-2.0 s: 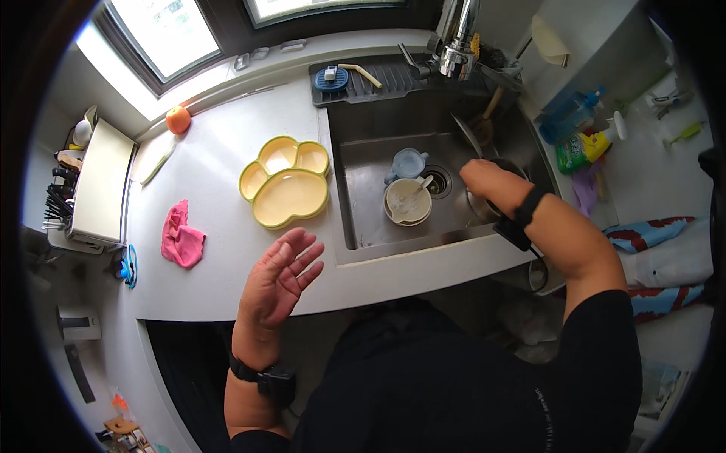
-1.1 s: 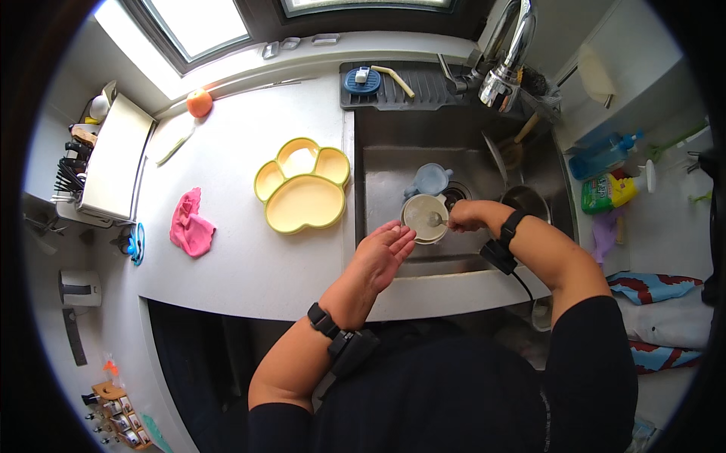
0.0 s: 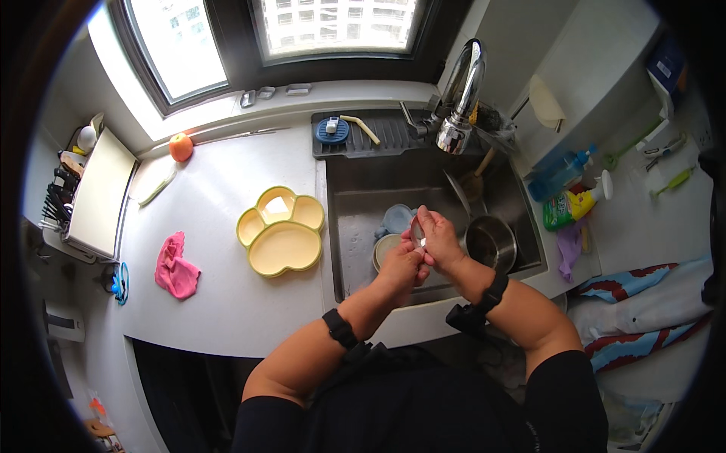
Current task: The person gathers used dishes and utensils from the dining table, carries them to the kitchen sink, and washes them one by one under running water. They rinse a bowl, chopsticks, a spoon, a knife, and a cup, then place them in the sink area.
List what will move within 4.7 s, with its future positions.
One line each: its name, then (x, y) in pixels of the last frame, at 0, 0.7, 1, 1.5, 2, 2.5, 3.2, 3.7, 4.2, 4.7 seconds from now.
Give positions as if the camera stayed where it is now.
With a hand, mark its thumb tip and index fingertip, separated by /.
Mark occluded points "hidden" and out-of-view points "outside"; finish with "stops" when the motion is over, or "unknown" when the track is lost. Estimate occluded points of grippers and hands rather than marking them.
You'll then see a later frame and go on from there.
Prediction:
metal spoon: (419, 238) (404, 209) (429, 236) (438, 211) (430, 190) (430, 188) (438, 182) (427, 177) stops
left hand: (421, 248)/(426, 251) (398, 218)/(405, 223) (381, 198)/(380, 184) (397, 139)/(411, 118) (398, 138)/(408, 119) (398, 143)/(406, 120) (432, 200)/(435, 201) (428, 199)/(428, 200) (427, 203)/(431, 197) (431, 190)/(428, 196)
right hand: (418, 215)/(411, 218) (406, 200)/(397, 198) (421, 234)/(421, 213) (423, 211)/(424, 192) (431, 174)/(420, 170) (431, 172)/(422, 167) (435, 165)/(428, 168) (422, 173)/(419, 168) (423, 173)/(418, 167) (438, 162)/(427, 166)

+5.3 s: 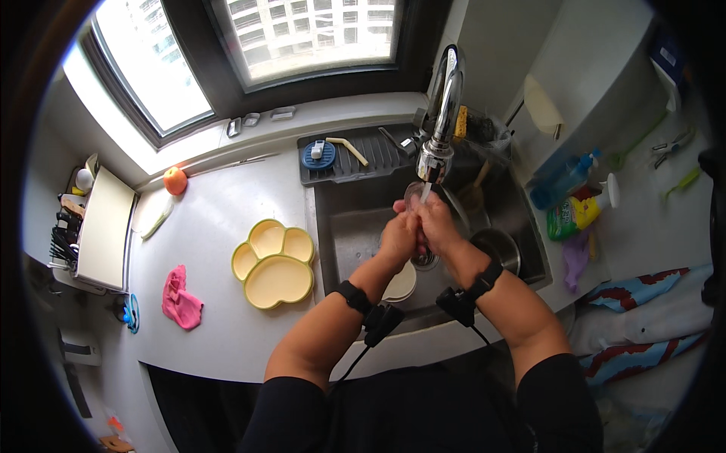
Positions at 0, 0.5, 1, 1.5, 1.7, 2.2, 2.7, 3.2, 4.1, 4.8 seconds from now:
metal spoon: (415, 200) (424, 202) (408, 212) (411, 230) (342, 223) (77, 277) (63, 275) (66, 247) hidden hidden
left hand: (423, 216)/(428, 233) (422, 222)/(409, 197) (394, 214)/(394, 206) (396, 238)/(396, 237) (330, 213)/(330, 210) (79, 274)/(80, 280) (66, 269)/(63, 269) (66, 252)/(62, 250) (243, 280)/(241, 264) (379, 261)/(371, 252)
right hand: (424, 193)/(417, 193) (427, 197)/(420, 189) (421, 206)/(416, 199) (431, 202)/(423, 200) (434, 201)/(425, 199) (443, 211)/(438, 209) (454, 215)/(450, 212) (449, 217)/(445, 214) (426, 210)/(423, 206) (496, 137)/(504, 127)

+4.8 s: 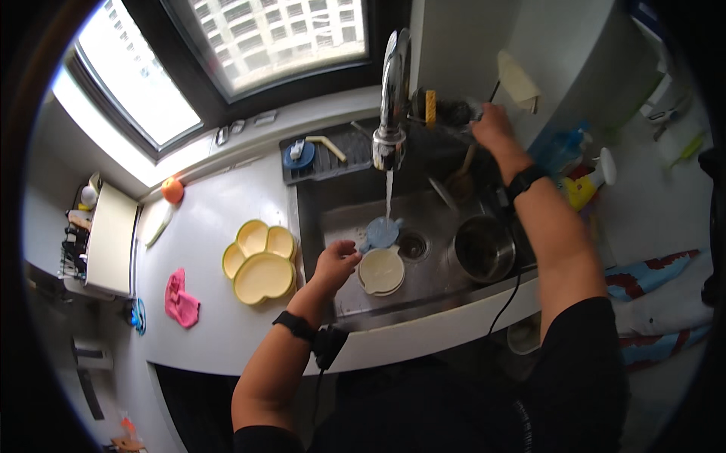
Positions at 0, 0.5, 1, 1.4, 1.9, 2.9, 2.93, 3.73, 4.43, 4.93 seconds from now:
blue two-handled cup: (381, 232) (381, 232) (388, 235) (386, 225) (382, 220) (376, 221) (377, 221) (383, 207) (379, 213) (372, 223)
gray mesh dishcloth: (473, 116) (486, 100) (491, 124) (478, 138) (432, 196) hidden hidden hidden hidden hidden
left hand: (360, 254)/(354, 245) (371, 251)/(364, 238) (372, 252)/(368, 250) (378, 232)/(373, 229) (374, 228)/(369, 222) (352, 205)/(380, 205) (353, 203)/(383, 206) (365, 191)/(389, 194) (351, 192)/(382, 197) (354, 199)/(382, 211)
right hand: (475, 119)/(483, 108) (505, 89)/(506, 88) (513, 117)/(512, 109) (504, 130)/(502, 120) (449, 201)/(446, 188) (377, 228)/(364, 221) (381, 228)/(366, 224) (388, 209)/(375, 200) (385, 241)/(381, 225) (400, 240)/(381, 231)

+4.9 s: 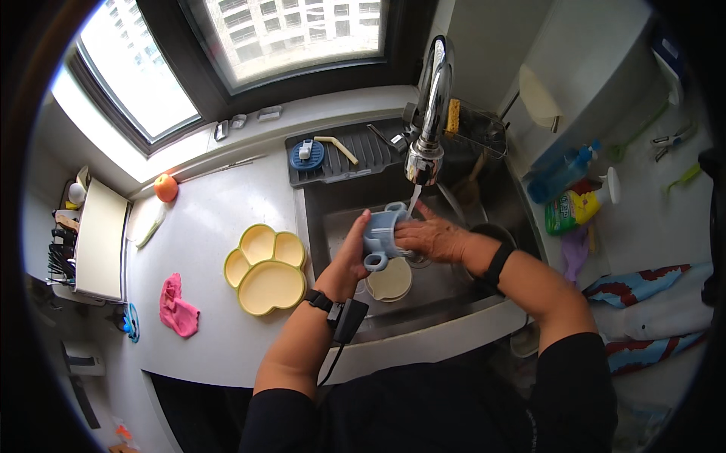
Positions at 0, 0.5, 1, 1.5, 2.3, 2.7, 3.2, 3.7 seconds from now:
blue two-handled cup: (386, 234) (382, 227) (385, 220) (395, 227) (389, 208) (398, 223) (399, 219) (406, 233)
gray mesh dishcloth: hidden hidden (408, 211) (406, 207) (425, 210) (421, 221) (414, 235) (419, 257)
left hand: (367, 209)/(394, 221) (354, 214)/(380, 210) (368, 207)/(372, 203) (389, 217)/(384, 208) (366, 204)/(380, 197) (375, 204)/(390, 200) (386, 203)/(386, 191) (388, 206)/(393, 205)
right hand: (412, 252)/(394, 243) (394, 251)/(390, 236) (403, 219)/(400, 206) (399, 208)/(402, 201) (419, 207)/(425, 196) (420, 240)/(396, 227) (406, 217)/(390, 203) (416, 209)/(404, 213)

